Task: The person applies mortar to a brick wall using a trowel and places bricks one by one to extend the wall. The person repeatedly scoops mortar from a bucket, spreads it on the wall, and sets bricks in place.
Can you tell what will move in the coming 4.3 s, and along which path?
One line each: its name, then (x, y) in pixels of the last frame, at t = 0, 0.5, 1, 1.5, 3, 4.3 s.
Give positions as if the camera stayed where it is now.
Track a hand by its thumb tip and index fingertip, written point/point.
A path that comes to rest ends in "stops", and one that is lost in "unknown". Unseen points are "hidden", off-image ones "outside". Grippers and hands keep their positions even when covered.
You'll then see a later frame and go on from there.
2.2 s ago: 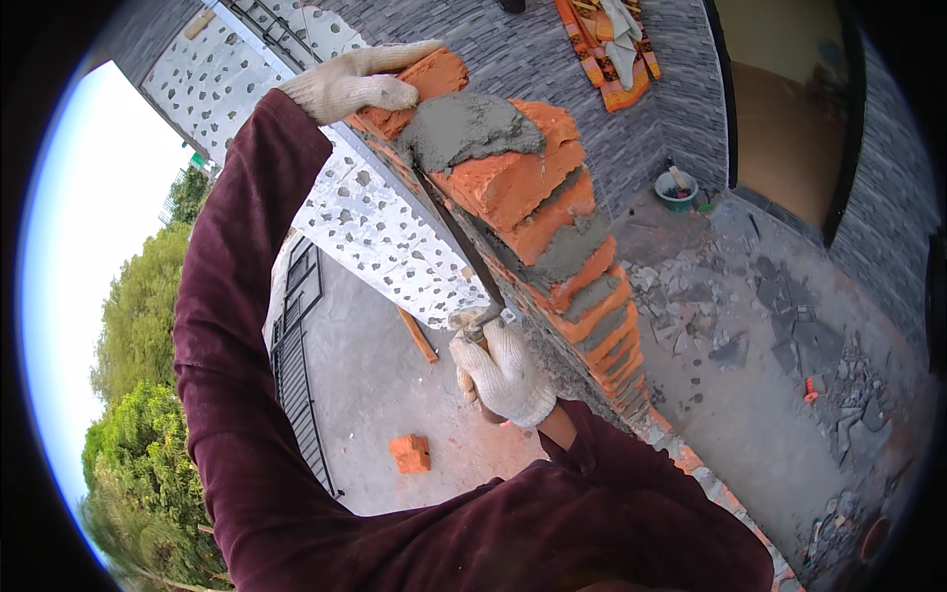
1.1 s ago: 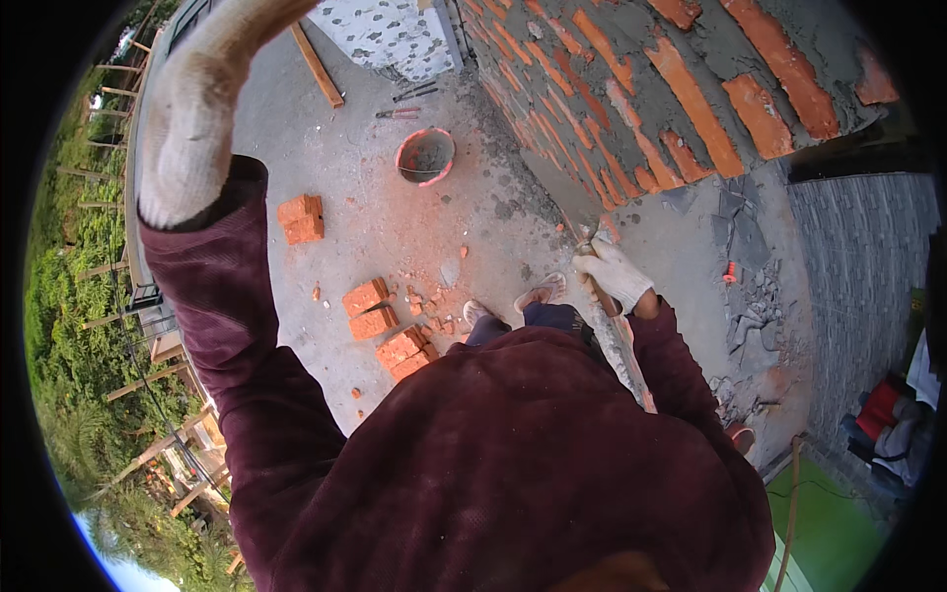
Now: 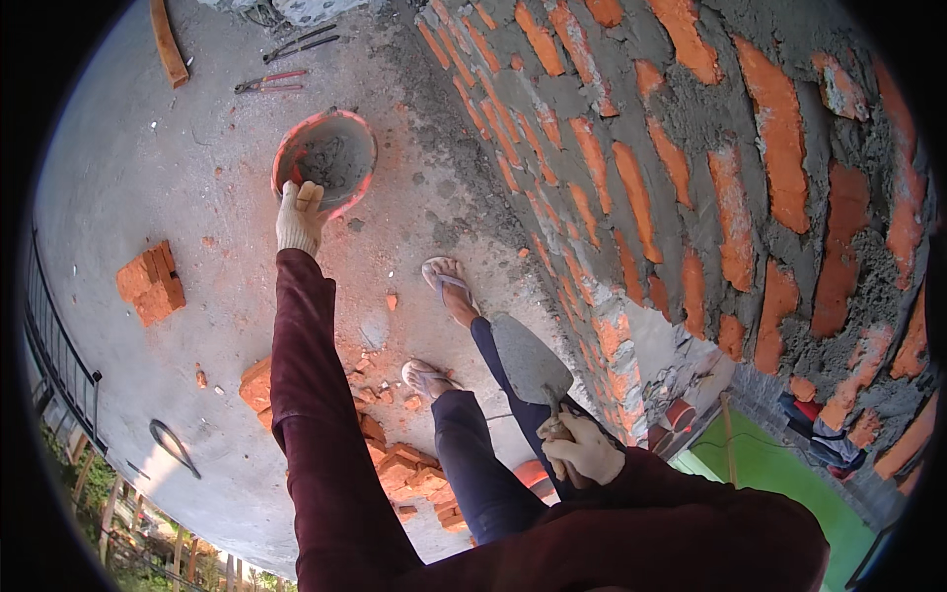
steel trowel with wooden handle: (542, 379) (608, 421) (509, 351) (505, 345) (792, 510) hidden
red mortar bucket: (324, 163) (419, 293) (485, 344) (490, 336) (477, 344) (477, 344)
left hand: (286, 183)/(300, 183) (422, 269)/(439, 287) (470, 364)/(474, 367) (446, 336)/(444, 328) (458, 437)/(428, 408) (479, 446)/(447, 423)
right hand: (546, 444)/(545, 439) (601, 473)/(607, 465) (526, 358)/(529, 344) (528, 371)/(526, 360) (762, 548)/(757, 530) unknown

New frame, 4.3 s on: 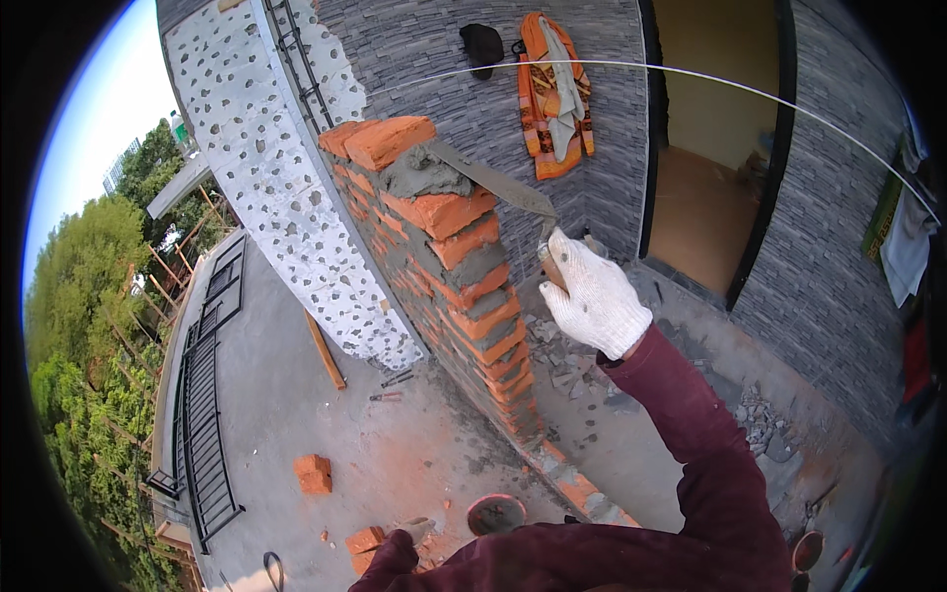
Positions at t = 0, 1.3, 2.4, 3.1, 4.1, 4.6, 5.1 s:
steel trowel with wooden handle: (525, 201) (539, 400) (500, 532) (479, 495) (489, 321) (442, 199) (508, 191)
left hand: (434, 521)/(429, 518) (450, 573)/(445, 571) outside outside (480, 586)/(476, 590) (486, 534)/(485, 532) (441, 546)/(439, 544)
right hand: (550, 284)/(554, 236) (556, 448)/(557, 430) (514, 544)/(516, 542) (516, 516)/(512, 496) (544, 374)/(546, 343) (523, 207)/(491, 189) (552, 204)/(565, 221)

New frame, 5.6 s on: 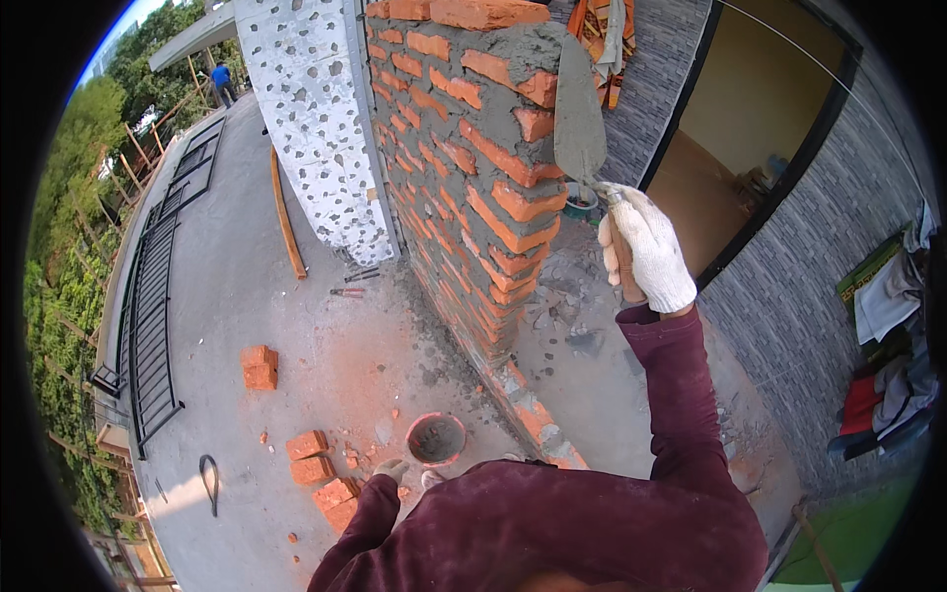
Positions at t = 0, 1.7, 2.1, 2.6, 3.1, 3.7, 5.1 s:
steel trowel with wooden handle: (583, 148) (303, 483) (342, 516) (401, 576) (423, 582) (415, 576) (316, 591)
left hand: (408, 462)/(402, 460) outside outside outside outside/(371, 591) (344, 587)/outside outside
right hand: (620, 201)/(600, 194) (326, 499)/(328, 494) (360, 540)/(363, 538) outside outside outside outside

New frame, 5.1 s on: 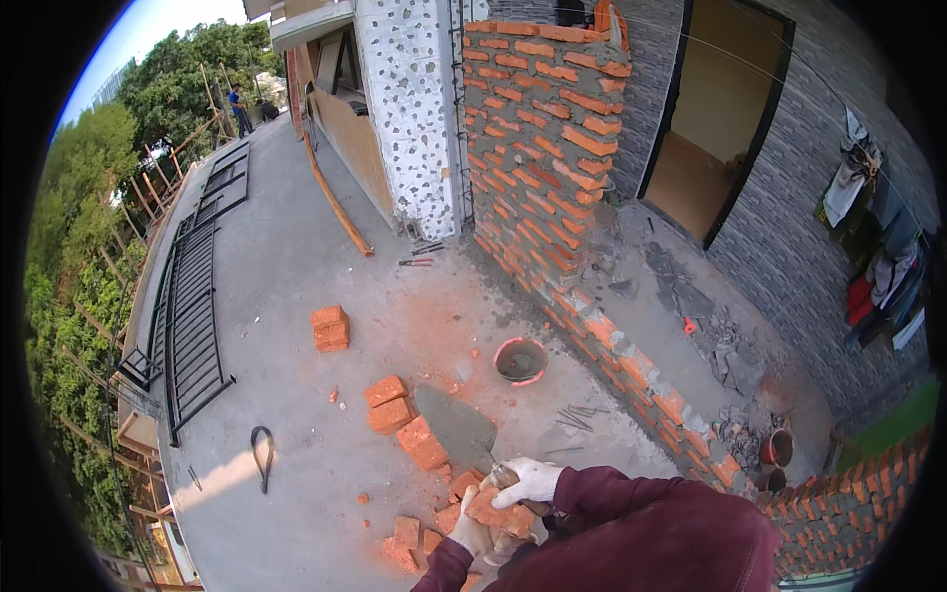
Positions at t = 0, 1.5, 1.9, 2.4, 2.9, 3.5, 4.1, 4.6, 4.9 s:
steel trowel with wooden handle: (468, 438) (536, 224) (532, 177) (500, 237) (498, 250) (511, 223) (545, 122) (665, 112) (663, 34)
orange half brick: (499, 512) (562, 238) (600, 143) (627, 42) (622, 46) (620, 50) (617, 47) stops
left hand: (467, 483)/(503, 480) (561, 226)/(569, 239) (542, 176)/(556, 192) (515, 241)/(521, 244) (509, 253)/(513, 257) (519, 228)/(524, 229) (552, 133)/(555, 130) (622, 90)/(609, 83) (608, 50)/(575, 37)
right hand: (495, 502)/(489, 485) (569, 242)/(564, 211) (598, 151)/(608, 127) (620, 38)/(629, 32) (614, 43)/(623, 37) (611, 47)/(620, 42) (621, 58)/(629, 57) (691, 153)/(692, 137) (687, 55)/(681, 44)

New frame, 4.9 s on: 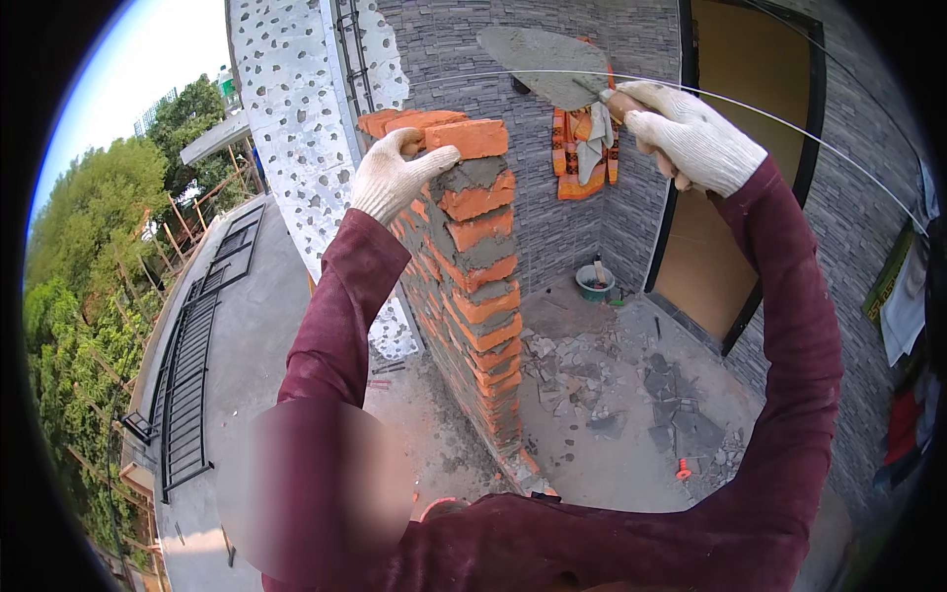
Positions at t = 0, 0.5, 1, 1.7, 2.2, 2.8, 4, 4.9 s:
steel trowel with wooden handle: (565, 77) (481, 54) (471, 44) (439, 52) (433, 71) (493, 62) (451, 91) (446, 72)
left hand: (454, 155)/(414, 137) (450, 154)/(426, 143) (448, 144)/(422, 135) (417, 139)/(415, 123) (413, 141)/(414, 125) (454, 149)/(427, 136) (443, 154)/(417, 148) (419, 137)/(406, 121)
right hand: (629, 120)/(624, 91) (514, 60)/(512, 72) (500, 47)/(496, 40) (451, 70)/(450, 57) (454, 80)/(454, 75) (534, 54)/(522, 59) (484, 79)/(497, 92) (474, 77)/(484, 81)

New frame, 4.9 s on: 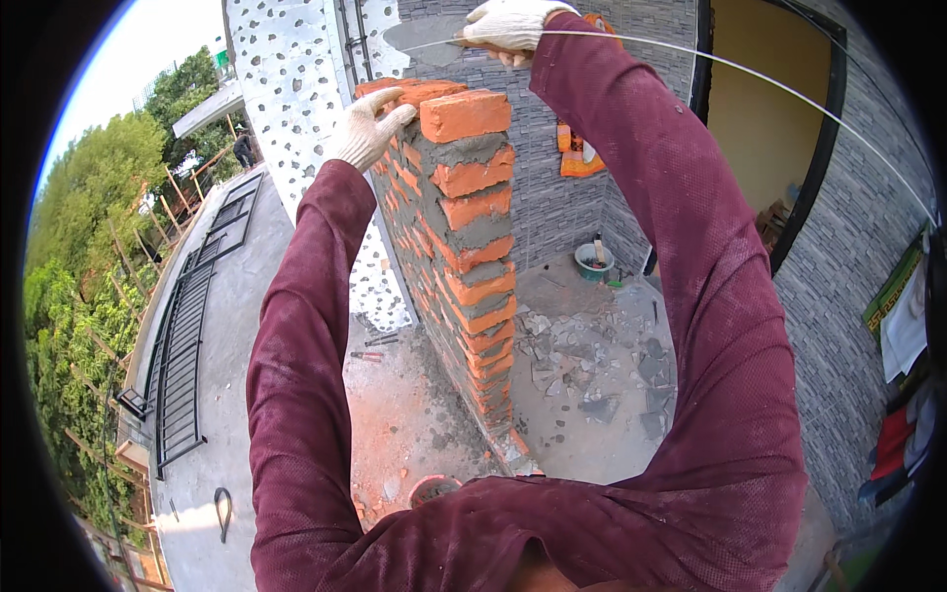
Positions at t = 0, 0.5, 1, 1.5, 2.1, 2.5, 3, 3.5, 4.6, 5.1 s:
steel trowel with wooden handle: (440, 38) (483, 274) (492, 429) (488, 550) (444, 495) (332, 453) (271, 405) (291, 374) (272, 348) (281, 372)
red mortar bucket: (435, 493) (435, 493) (435, 493) (435, 493) (414, 489) (305, 430) (272, 406) (261, 365) (243, 340) (250, 356)
left hand: (409, 107)/(396, 90) (327, 171)/(340, 151) (372, 424)/(376, 425) (418, 516)/(411, 516) (397, 475)/(402, 482) (279, 397)/(284, 414) (245, 354)/(255, 373) (248, 320)/(255, 337) (224, 310)/(235, 324) (237, 320)/(244, 337)
right hand: (469, 43)/(482, 48) (473, 368)/(499, 338) (465, 468)/(479, 462) (477, 573)/(486, 576) (451, 517)/(461, 514) (346, 480)/(357, 480) (310, 418)/(303, 405) (320, 393)/(321, 382) (296, 375)/(289, 360) (301, 399)/(303, 385)

